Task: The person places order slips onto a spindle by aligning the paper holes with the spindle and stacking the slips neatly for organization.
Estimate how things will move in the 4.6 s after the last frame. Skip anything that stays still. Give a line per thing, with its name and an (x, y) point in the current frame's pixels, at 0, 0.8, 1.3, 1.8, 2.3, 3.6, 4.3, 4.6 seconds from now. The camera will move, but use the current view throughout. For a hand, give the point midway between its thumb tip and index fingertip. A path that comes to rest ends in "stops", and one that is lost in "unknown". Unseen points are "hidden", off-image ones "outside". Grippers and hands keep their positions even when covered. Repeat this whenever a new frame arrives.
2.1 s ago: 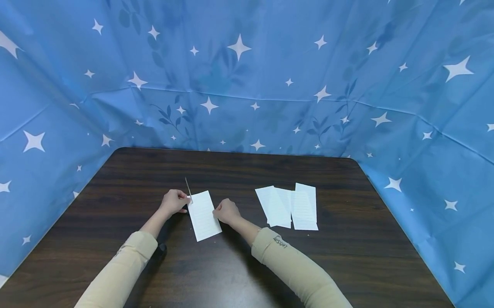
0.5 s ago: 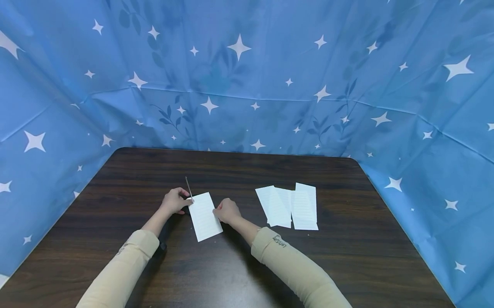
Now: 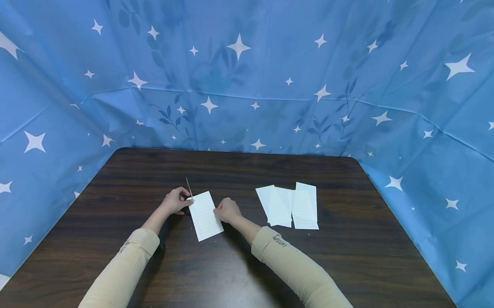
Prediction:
right hand: (220, 213) (222, 212) (228, 214) (237, 213) (256, 209) (278, 201) (277, 200) (280, 195)

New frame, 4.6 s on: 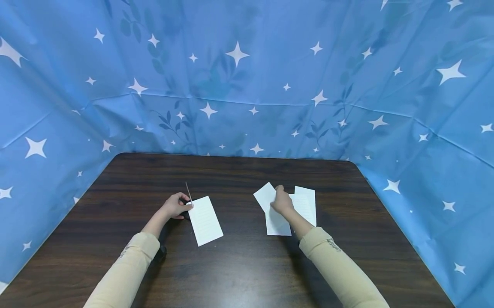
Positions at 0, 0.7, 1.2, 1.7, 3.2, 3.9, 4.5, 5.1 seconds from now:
white paper order slip: (269, 201) (268, 205) (255, 205) (244, 204) (207, 198) (203, 197) (199, 193) (200, 191)
left hand: (192, 205) (193, 205) (193, 203) (191, 201) (185, 186) (189, 180) stops
right hand: (279, 199) (275, 196) (261, 195) (249, 195) (211, 188) (208, 188) (204, 185) (206, 183)

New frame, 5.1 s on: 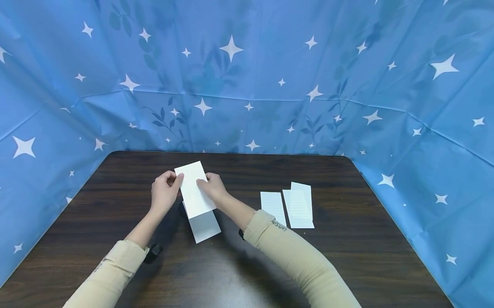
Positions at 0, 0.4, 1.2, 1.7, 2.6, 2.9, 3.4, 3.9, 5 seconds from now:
white paper order slip: (195, 189) (195, 188) (194, 188) (195, 196) (198, 206) (198, 209) (199, 215) stops
left hand: (184, 178) (184, 178) (183, 177) (183, 185) (182, 193) (183, 197) (184, 201) stops
right hand: (201, 181) (202, 182) (202, 183) (202, 190) (210, 199) (211, 204) (212, 208) stops

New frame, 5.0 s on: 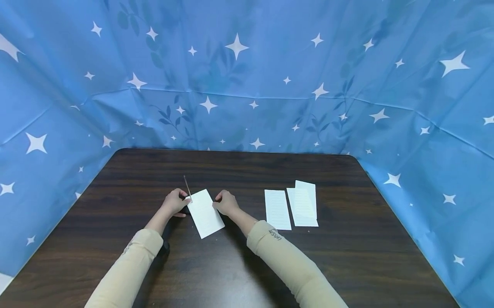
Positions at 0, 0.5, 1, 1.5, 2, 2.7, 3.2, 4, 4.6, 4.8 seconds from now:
right hand: (218, 204) (220, 204) (226, 206) (237, 208) (252, 207) (270, 211) (280, 212) (278, 211) (281, 204) (278, 202)

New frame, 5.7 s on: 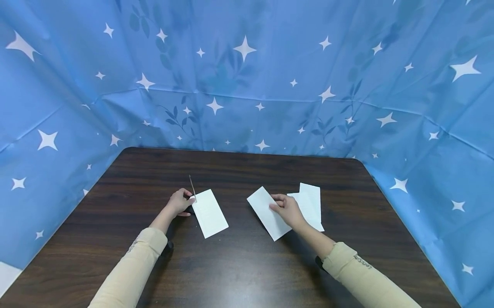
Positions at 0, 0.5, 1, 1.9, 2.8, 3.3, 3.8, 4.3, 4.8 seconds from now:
white paper order slip: (269, 213) (264, 207) (259, 203) (237, 194) (219, 189) (210, 188) (207, 187) stops
left hand: (196, 199) (196, 200) (195, 198) (190, 196) (189, 178) (189, 171) (194, 172) stops
right hand: (275, 202) (273, 202) (268, 197) (246, 187) (227, 183) (219, 182) (215, 183) stops

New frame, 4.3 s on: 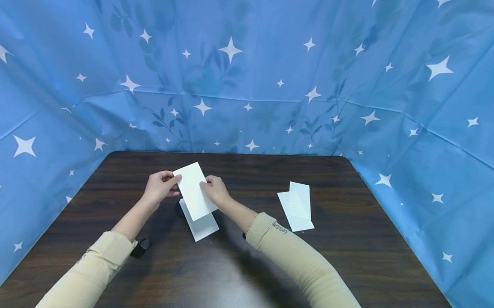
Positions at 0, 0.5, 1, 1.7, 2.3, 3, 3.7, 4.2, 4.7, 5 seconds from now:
white paper order slip: (195, 191) (194, 190) (194, 189) (193, 190) (195, 191) (200, 199) (200, 200) (200, 207) (201, 211) (197, 214)
left hand: (182, 177) (183, 178) (181, 179) (180, 178) (181, 180) (180, 183) (187, 186) (189, 192) (188, 197) (186, 197)
right hand: (204, 185) (203, 184) (202, 183) (202, 184) (205, 187) (209, 193) (210, 196) (212, 205) (215, 209) (216, 210)

